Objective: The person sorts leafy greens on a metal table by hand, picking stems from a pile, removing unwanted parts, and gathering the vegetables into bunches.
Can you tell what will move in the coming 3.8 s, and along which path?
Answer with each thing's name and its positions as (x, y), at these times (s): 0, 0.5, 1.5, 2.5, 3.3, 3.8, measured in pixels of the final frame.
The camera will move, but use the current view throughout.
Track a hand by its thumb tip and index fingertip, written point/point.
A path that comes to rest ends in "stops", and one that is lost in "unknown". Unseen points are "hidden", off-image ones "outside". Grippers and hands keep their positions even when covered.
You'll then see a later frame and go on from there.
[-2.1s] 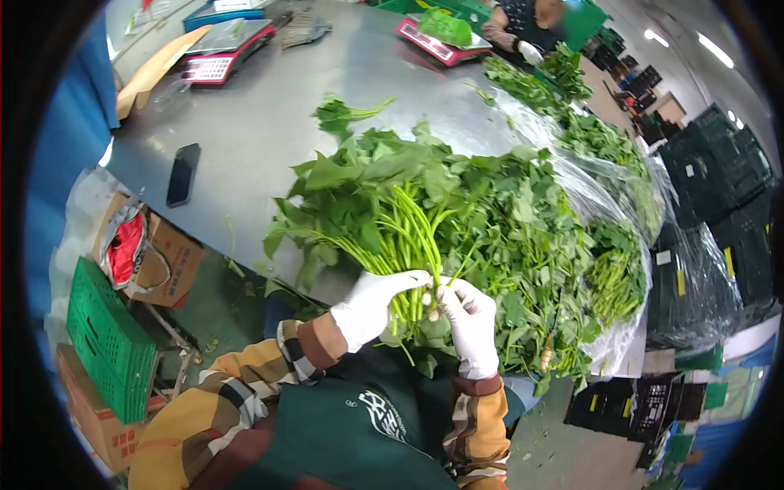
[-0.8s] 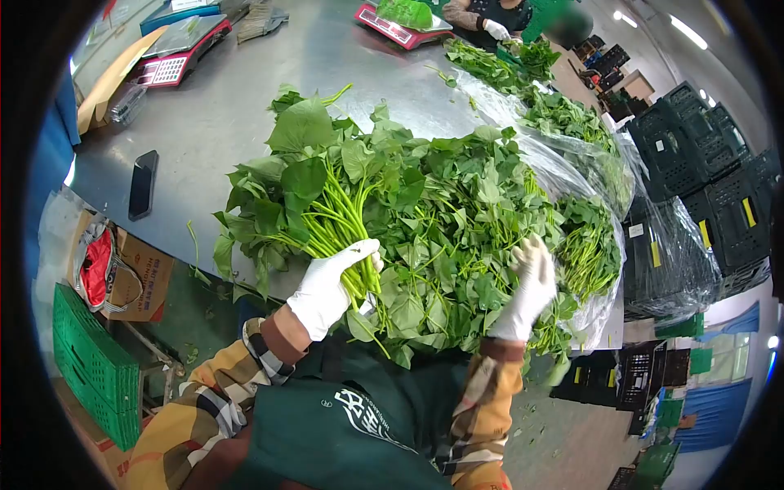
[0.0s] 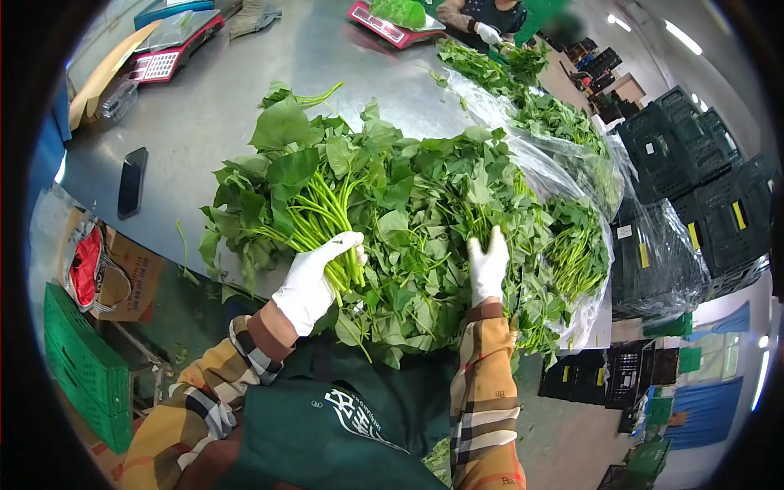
bunch of leafy greens: (300, 202) (300, 205) (300, 206) (293, 212) (269, 198) (302, 215)
leafy green stem: hidden (465, 209) (491, 189) (376, 214) (328, 193) (377, 226)
left hand: (344, 241)/(358, 237) (343, 243)/(356, 241) (342, 244)/(353, 240) (348, 244)/(357, 242) (314, 215)/(323, 213) (360, 259)/(365, 250)
right hand: (473, 240)/(496, 226) (471, 239)/(469, 230) (497, 251)/(490, 252) (403, 277)/(400, 268) (572, 290)/(568, 276) (388, 280)/(394, 262)

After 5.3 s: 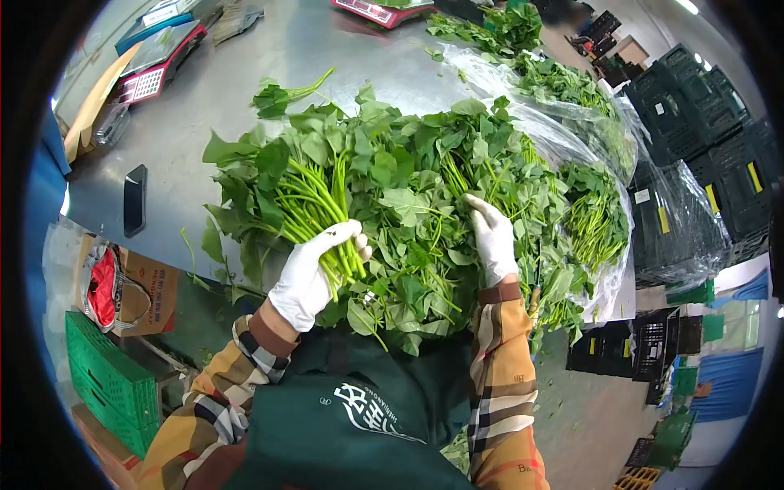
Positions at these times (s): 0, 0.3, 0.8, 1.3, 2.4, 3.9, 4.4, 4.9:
leafy green stem: (459, 165) (488, 171) (490, 177) (473, 162) (374, 145) hidden hidden hidden
leafy green stem: hidden hidden hidden hidden hidden (454, 190) (451, 181) (439, 167)
left hand: (343, 228)/(355, 225) (353, 236)/(366, 233) (351, 241)/(364, 238) (353, 242)/(363, 236) (361, 248)/(366, 232) (335, 228)/(346, 215) (345, 237)/(355, 224) (352, 237)/(360, 225)
right hand: (475, 214)/(471, 199) (505, 215)/(506, 204) (506, 216)/(509, 212) (496, 200)/(493, 199) (408, 254)/(408, 238) (483, 240)/(486, 228) (470, 220)/(466, 220) (455, 244)/(444, 231)

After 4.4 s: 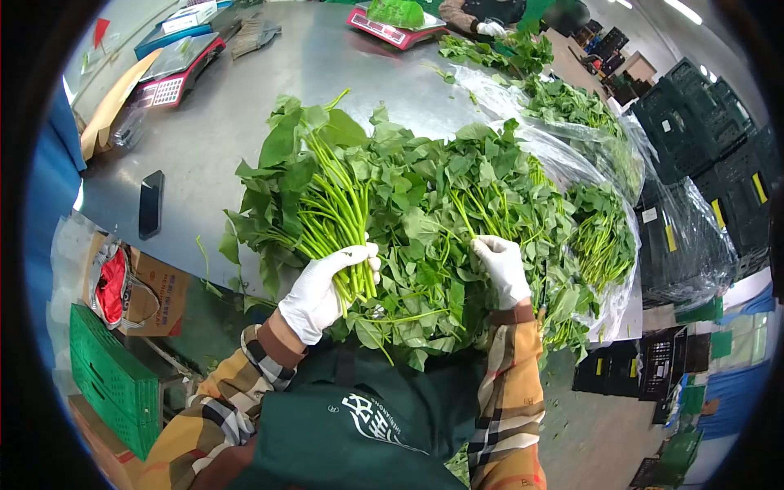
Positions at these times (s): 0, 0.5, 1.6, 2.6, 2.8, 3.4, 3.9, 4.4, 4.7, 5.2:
bunch of leafy greens: (316, 205) (319, 205) (282, 183) (321, 189) (345, 196) (316, 191) (312, 193) (312, 200) (305, 217) (312, 215)
leafy green stem: (461, 202) (449, 189) hidden hidden hidden hidden hidden hidden hidden hidden
leafy green stem: hidden hidden (383, 285) (448, 176) (391, 173) hidden hidden hidden hidden hidden
leafy green stem: hidden hidden hidden hidden hidden (489, 193) (505, 156) (420, 151) (388, 185) (399, 208)
left hand: (359, 253)/(369, 241) (365, 253)/(373, 243) (319, 219)/(332, 211) (365, 253)/(380, 234) (375, 270)/(389, 259) (351, 245)/(365, 246) (347, 244)/(359, 244) (357, 249)/(374, 244) (369, 263)/(373, 248) (367, 266)/(376, 257)
right hand: (478, 240)/(474, 241) (462, 263)/(452, 250) (452, 290)/(458, 279) (434, 228)/(419, 211) (413, 236)/(406, 222) (501, 238)/(501, 230) (531, 212)/(526, 211) (446, 247)/(446, 245) (392, 276)/(395, 270) (489, 245)/(474, 233)

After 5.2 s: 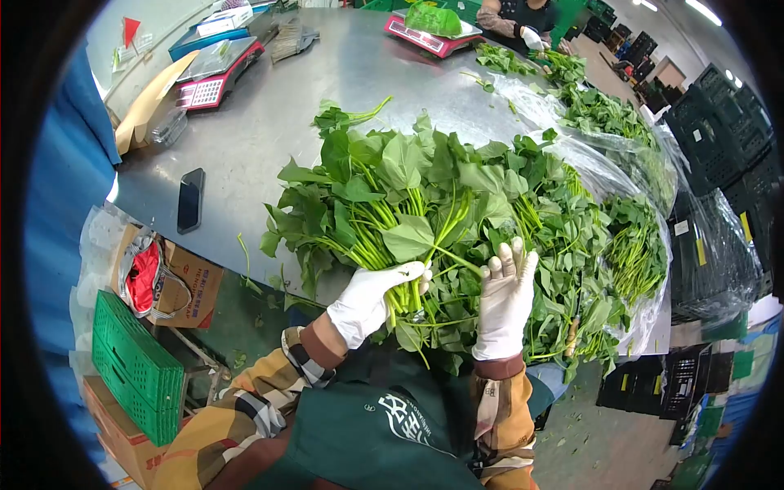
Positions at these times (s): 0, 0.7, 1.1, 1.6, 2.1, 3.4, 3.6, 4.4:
bunch of leafy greens: (361, 218) (391, 216) (353, 177) (373, 199) (372, 203) (376, 202) (394, 211) (383, 210)
leafy green stem: (447, 214) (478, 219) hidden hidden hidden hidden hidden hidden
small pale green leaf: (409, 238) (442, 249) (463, 283) hidden hidden hidden hidden hidden
leafy green stem: hidden (538, 209) (538, 209) (532, 208) (554, 194) (427, 159) hidden hidden
leafy green stem: hidden hidden hidden hidden hidden (609, 188) (485, 196) hidden
left hand: (414, 270)/(423, 261) (433, 280)/(437, 262) (383, 228)/(390, 220) (399, 259)/(411, 244) (395, 253)/(413, 242) (404, 252)/(419, 246) (431, 266)/(444, 260) (409, 265)/(422, 259)
right hand: (531, 254)/(517, 242) (457, 267)/(457, 265) (486, 290)/(485, 285) (545, 241)/(550, 236) (558, 247)/(552, 257) (582, 222)/(579, 222) (482, 255)/(485, 248) (557, 248)/(557, 249)

